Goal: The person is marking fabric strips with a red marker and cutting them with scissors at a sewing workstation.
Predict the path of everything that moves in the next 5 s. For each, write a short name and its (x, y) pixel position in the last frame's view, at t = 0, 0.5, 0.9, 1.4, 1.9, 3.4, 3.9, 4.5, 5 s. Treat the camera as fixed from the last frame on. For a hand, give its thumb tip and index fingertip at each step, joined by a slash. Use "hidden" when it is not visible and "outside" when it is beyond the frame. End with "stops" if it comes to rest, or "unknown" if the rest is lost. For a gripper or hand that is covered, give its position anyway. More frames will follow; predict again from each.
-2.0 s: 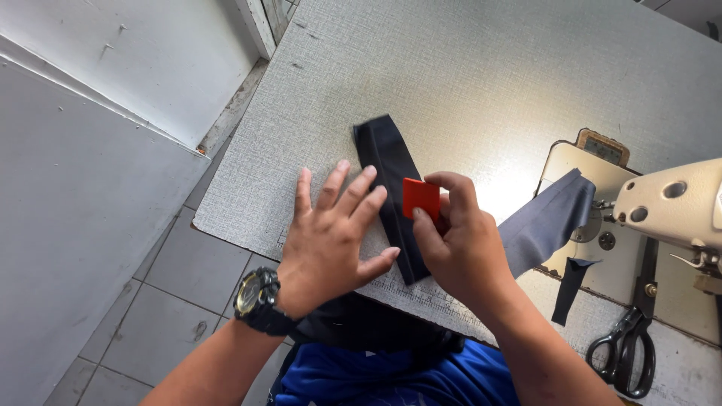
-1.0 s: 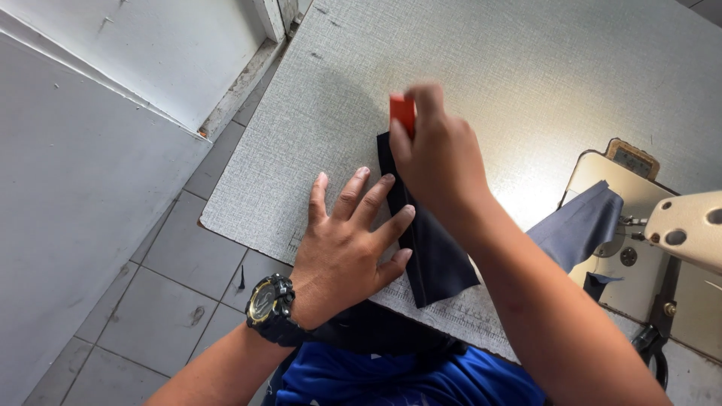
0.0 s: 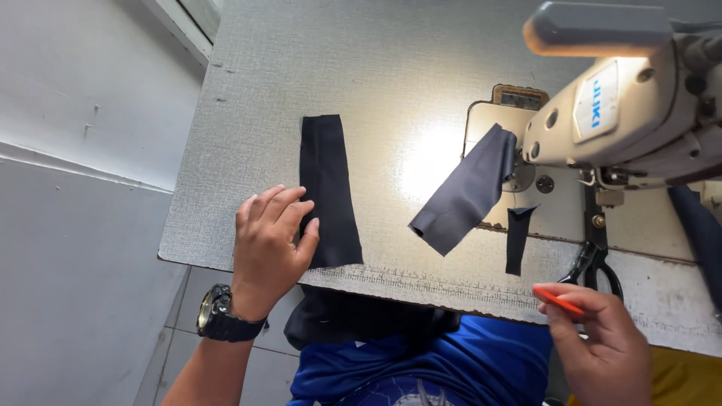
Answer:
red tailor's chalk: (557, 301) (532, 306) (441, 288) (371, 263) (326, 224) (487, 293) (549, 304) (447, 222) (428, 198)
dark folded fabric strip: (329, 192) (324, 203) (316, 209) (308, 211) (308, 203) stops
gray-navy fabric strip: (467, 192) (467, 192) (467, 192) (467, 192) (467, 192) (467, 192) (452, 219) (441, 227) (442, 225)
left hand: (313, 222)/(312, 209) (308, 200)/(301, 183) (304, 182)/(290, 191) (305, 179)/(292, 181) (306, 170)/(290, 182) (315, 178)/(294, 163) (448, 272)/(441, 257) (436, 248)/(421, 209) (434, 246)/(416, 206)
right hand: (546, 306)/(548, 294) (531, 316)/(537, 291) (444, 302)/(445, 273) (373, 269)/(373, 264) (332, 234)/(338, 227) (488, 303)/(486, 291) (547, 310)/(543, 302) (448, 235)/(452, 205) (427, 213)/(433, 189)

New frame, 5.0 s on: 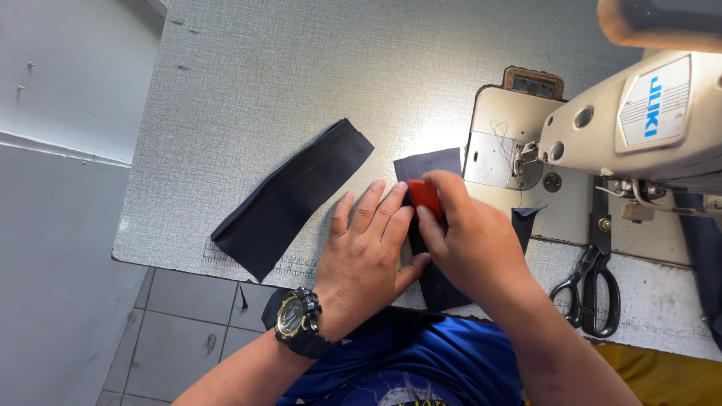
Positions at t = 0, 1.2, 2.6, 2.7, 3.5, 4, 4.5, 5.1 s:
red tailor's chalk: (424, 197) (430, 170) (516, 320) (499, 302) (467, 293) (448, 292) (422, 277) (659, 273)
gray-navy fabric strip: (437, 226) (430, 231) (435, 215) (436, 211) (434, 209) (441, 230) (440, 226) (430, 241)
left hand: (429, 253)/(411, 207) (423, 275)/(405, 212) (434, 284)/(442, 249) (437, 288)/(441, 252) (431, 285)/(431, 246) (415, 286)/(418, 251) (410, 288)/(416, 242) (426, 319)/(420, 269)
right hand: (423, 214)/(430, 187) (435, 179)/(444, 147) (491, 314)/(497, 277) (473, 295)/(476, 261) (452, 293)/(454, 261) (462, 287)/(457, 273) (440, 275)/(430, 261) (649, 273)/(672, 253)

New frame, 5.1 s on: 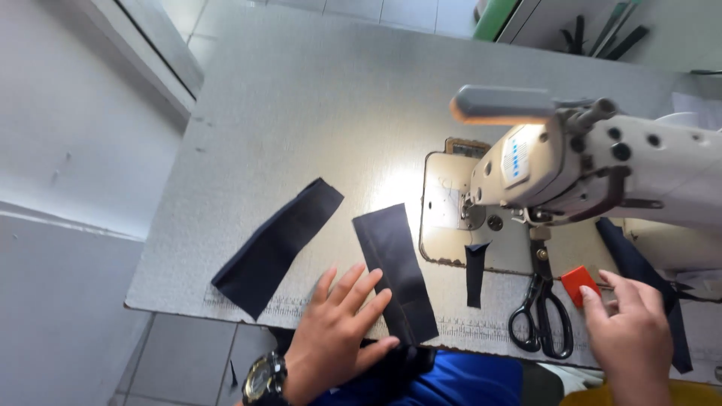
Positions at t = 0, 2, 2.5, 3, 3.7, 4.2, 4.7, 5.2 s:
gray-navy fabric strip: (396, 272) (393, 268) (396, 280) (401, 288) (405, 301) (407, 309) (372, 278) (429, 252)
black tailor's scissors: (540, 282) (445, 404) (439, 390) (433, 372) (423, 358) (417, 343) (459, 363) outside
left hand: (397, 339)/(388, 294) (386, 321)/(389, 329) (388, 332)/(391, 339) (391, 343)/(394, 349) (392, 357)/(395, 363) (393, 365)/(395, 370) (385, 330)/(382, 324) (463, 373)/(457, 364)
right hand: (589, 294)/(604, 275) outside unknown

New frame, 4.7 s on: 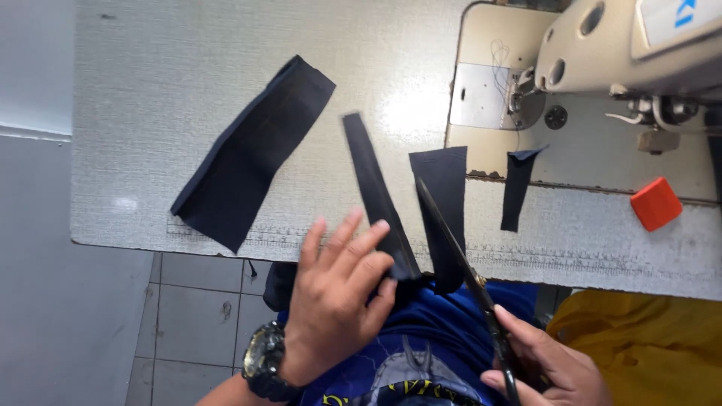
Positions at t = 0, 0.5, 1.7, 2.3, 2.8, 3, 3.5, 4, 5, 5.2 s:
dark folded fabric strip: (253, 153) (253, 153) (257, 153) (347, 180) (342, 168) (341, 164) (343, 166) (344, 164) (373, 224) (373, 227)
gray-navy fabric strip: (378, 197) (454, 162) stops
black tailor's scissors: (483, 295) (577, 343) (512, 278) (435, 295) (476, 334) (467, 345) (429, 325) (430, 323) (463, 342) (444, 331)
left hand: (393, 276)/(390, 267) (498, 336)/(489, 321) (257, 192)/(231, 162) (321, 222)/(318, 184) (331, 217)/(307, 195) (345, 225)/(308, 191) (340, 222)/(307, 193) (339, 222)/(307, 194) (375, 293)/(377, 299) (384, 293)/(382, 305)
right hand: (483, 375)/(496, 309) outside/(588, 368) (526, 369)/(535, 293) (462, 380)/(459, 307) (510, 377)/(487, 342) (493, 368)/(470, 350) (458, 405)/(446, 348) (455, 405)/(447, 348) (498, 397)/(480, 360) (486, 392)/(462, 351)

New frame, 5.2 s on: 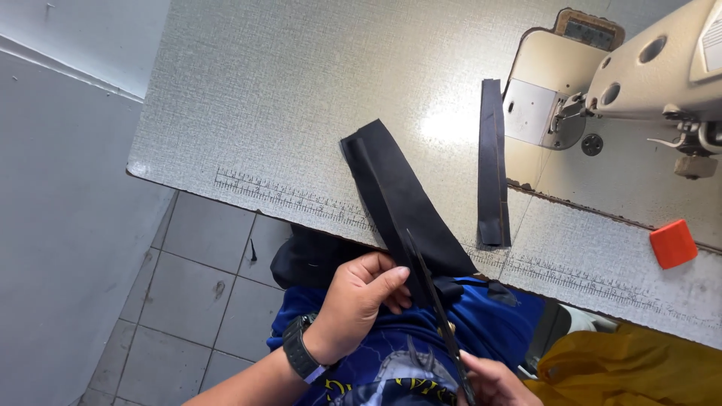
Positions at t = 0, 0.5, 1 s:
left hand: (407, 272)/(403, 283) (411, 282)/(407, 293) (414, 290)/(411, 301)

